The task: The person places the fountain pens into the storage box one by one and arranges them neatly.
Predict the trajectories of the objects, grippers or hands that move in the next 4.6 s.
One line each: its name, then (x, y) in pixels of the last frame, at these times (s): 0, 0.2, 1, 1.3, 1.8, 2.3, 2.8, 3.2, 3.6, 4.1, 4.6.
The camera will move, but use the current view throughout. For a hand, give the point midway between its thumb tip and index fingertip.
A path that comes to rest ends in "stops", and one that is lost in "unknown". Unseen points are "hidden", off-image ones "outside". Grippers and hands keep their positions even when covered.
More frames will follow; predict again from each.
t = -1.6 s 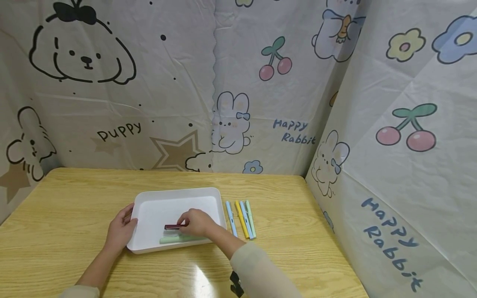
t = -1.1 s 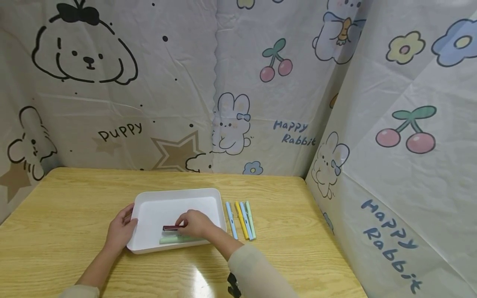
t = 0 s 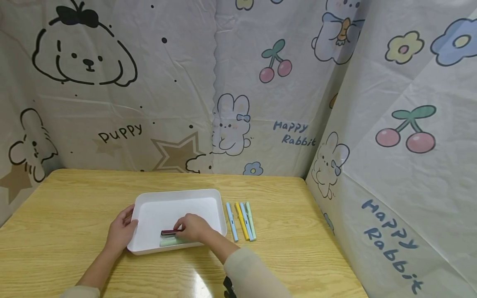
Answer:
right hand: (177, 231) (178, 231) (178, 232) (178, 230) (181, 223) (188, 218) (197, 209) (207, 202) (217, 198) (231, 196) (241, 197)

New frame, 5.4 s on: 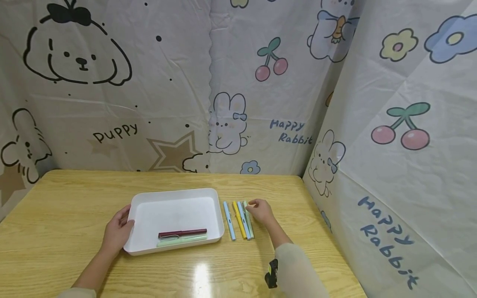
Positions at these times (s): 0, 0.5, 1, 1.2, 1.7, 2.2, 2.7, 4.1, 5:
pale green fountain pen: (249, 219) (249, 218) (252, 218) (252, 218) (254, 217) (255, 215) (255, 211) (247, 206) (240, 206)
right hand: (247, 204) (247, 209) (248, 210) (248, 210) (249, 211) (251, 208) (249, 206) (240, 202) (233, 203)

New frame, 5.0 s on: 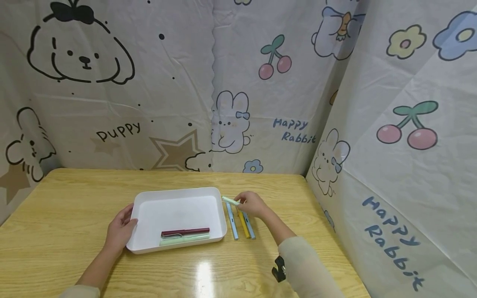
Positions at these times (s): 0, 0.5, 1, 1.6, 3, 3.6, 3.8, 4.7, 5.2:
pale green fountain pen: (243, 206) (236, 207) (226, 208) (219, 208) (200, 213) (196, 216) (194, 217) (188, 223) (187, 224)
right hand: (236, 203) (229, 204) (220, 205) (213, 206) (196, 212) (191, 214) (189, 216) (184, 222) (184, 223)

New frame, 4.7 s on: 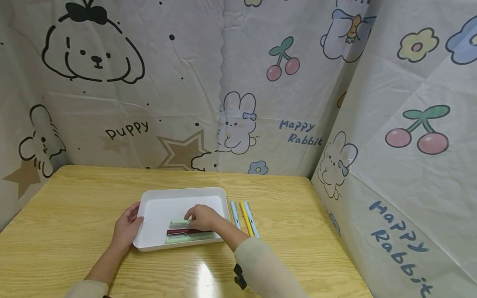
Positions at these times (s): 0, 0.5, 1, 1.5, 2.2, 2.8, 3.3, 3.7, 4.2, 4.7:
right hand: (190, 221) (189, 222) (190, 223) (189, 223) (189, 225) (188, 225) (190, 219) (193, 217) (200, 212) (210, 205)

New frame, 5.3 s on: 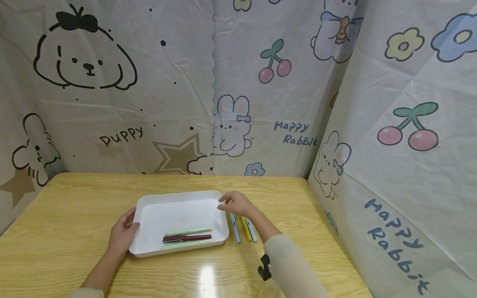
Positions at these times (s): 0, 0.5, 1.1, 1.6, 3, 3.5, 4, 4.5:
light blue fountain pen: (250, 224) (250, 224) (250, 224) (250, 224) (252, 220) (253, 220) (254, 216) (252, 212)
right hand: (219, 203) (231, 200) (242, 203) (247, 207) (247, 212) (247, 213) (248, 210) (246, 208)

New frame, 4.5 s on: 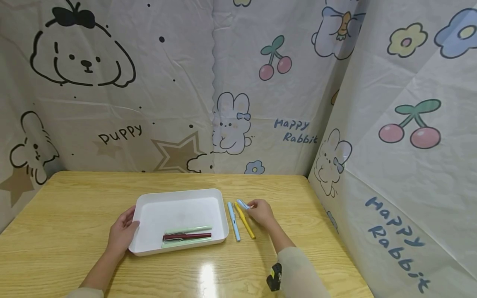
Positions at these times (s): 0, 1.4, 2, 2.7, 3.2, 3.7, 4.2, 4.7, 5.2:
light blue fountain pen: (253, 212) (248, 209) (242, 208) (238, 208) (234, 207) (229, 208) (223, 209) (217, 211) (213, 212)
right hand: (246, 207) (239, 204) (235, 204) (230, 204) (226, 204) (222, 204) (215, 206) (210, 208) (206, 209)

